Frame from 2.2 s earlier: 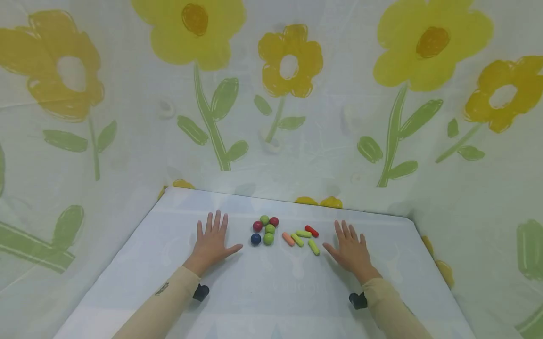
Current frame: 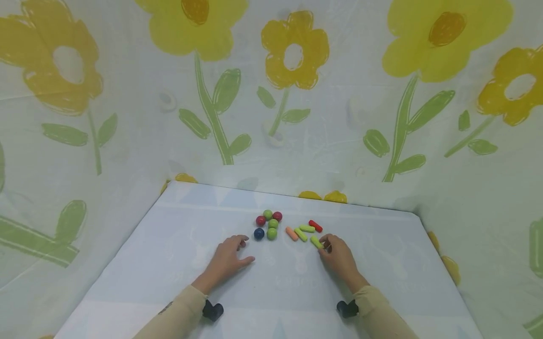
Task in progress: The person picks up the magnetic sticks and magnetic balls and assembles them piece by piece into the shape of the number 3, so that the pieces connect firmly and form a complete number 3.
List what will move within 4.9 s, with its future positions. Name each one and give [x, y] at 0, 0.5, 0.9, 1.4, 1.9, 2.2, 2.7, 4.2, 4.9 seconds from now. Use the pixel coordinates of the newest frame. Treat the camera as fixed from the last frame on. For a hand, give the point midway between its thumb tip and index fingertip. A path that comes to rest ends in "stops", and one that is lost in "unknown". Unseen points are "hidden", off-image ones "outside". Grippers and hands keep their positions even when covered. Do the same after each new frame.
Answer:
yellow-green magnetic stick: [317, 243] [314, 248] [310, 254] [300, 260] [289, 266] [283, 269] [278, 272] stops
left hand: [249, 250] [252, 254] [255, 257] [259, 261] [266, 265] [269, 267] [271, 271] [270, 276] [270, 276]
right hand: [319, 248] [319, 254] [314, 258] [304, 265] [294, 270] [288, 271] [282, 274] [281, 249] [271, 235]

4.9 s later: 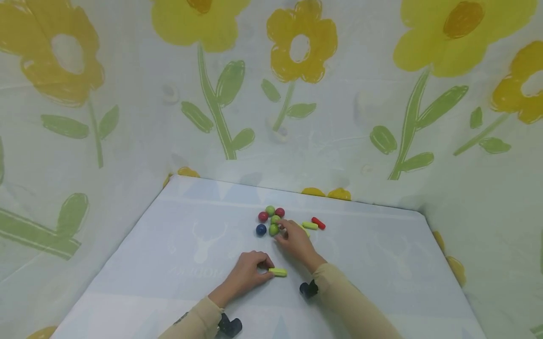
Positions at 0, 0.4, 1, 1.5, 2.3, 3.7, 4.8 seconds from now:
green magnetic ball: [274, 230] [274, 231] [283, 244] [291, 255] [293, 269] stops
left hand: [272, 273] [273, 273] [272, 273] [272, 273] [272, 271] [257, 239] [261, 236]
right hand: [273, 231] [271, 233] [279, 245] [288, 257] [291, 270] stops

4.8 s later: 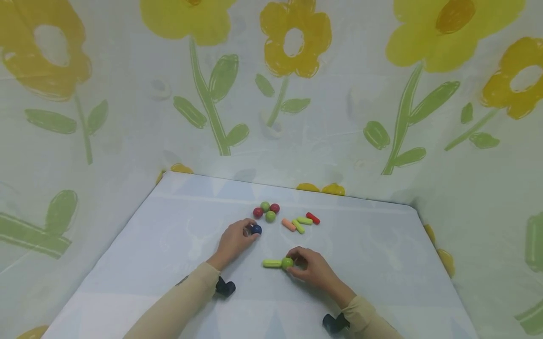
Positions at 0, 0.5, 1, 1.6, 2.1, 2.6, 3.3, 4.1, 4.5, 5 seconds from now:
dark blue magnetic ball: [256, 230] [255, 243] [257, 255] [259, 258] [258, 260] [261, 260] hidden hidden hidden hidden
left hand: [256, 232] [255, 245] [257, 257] [258, 261] [259, 262] [275, 261] [287, 263] stops
right hand: [284, 265] [285, 264] [286, 264] [286, 264] [287, 264] [287, 264] [289, 263] [293, 239] [292, 227] [283, 224]

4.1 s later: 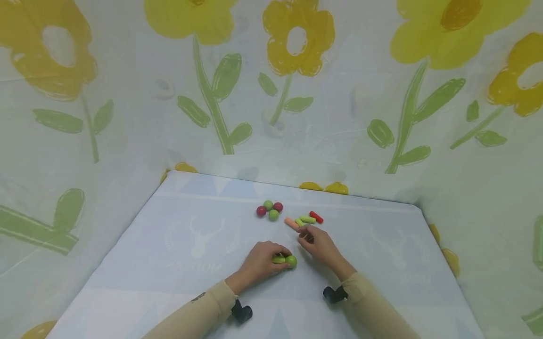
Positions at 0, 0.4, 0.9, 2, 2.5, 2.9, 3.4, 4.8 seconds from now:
orange magnetic stick: [291, 223] [291, 223] [291, 223] [296, 242] [295, 241] [293, 243] stops
right hand: [296, 238] [294, 226] [286, 223] [291, 245] [292, 243] [290, 245] [289, 245] [292, 229]

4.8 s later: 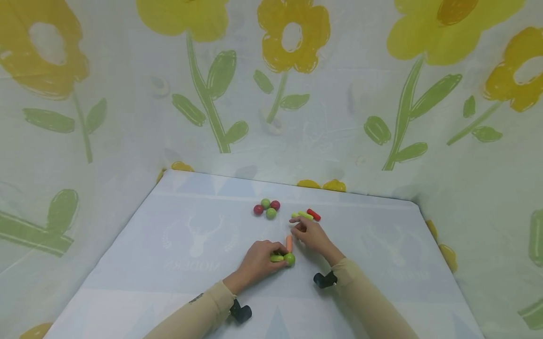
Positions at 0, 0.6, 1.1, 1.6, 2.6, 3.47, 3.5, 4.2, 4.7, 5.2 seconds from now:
green magnetic ball: [271, 213] [271, 213] [271, 213] [272, 214] [287, 229] stops
right hand: [289, 228] [276, 215] [271, 213] [270, 216] [285, 230] [288, 233] [288, 233] [293, 228] [299, 219] [295, 219]

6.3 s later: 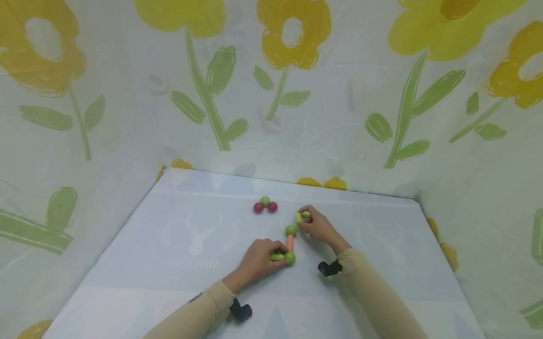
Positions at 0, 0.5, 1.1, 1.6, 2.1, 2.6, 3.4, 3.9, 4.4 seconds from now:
red magnetic ball: [272, 206] [272, 206] [272, 206] [272, 206] [272, 206] [272, 206] [276, 207] [289, 205] [291, 207]
right hand: [297, 219] [291, 217] [288, 217] [290, 213] [285, 206] [274, 205] [273, 208] [286, 206] [290, 207]

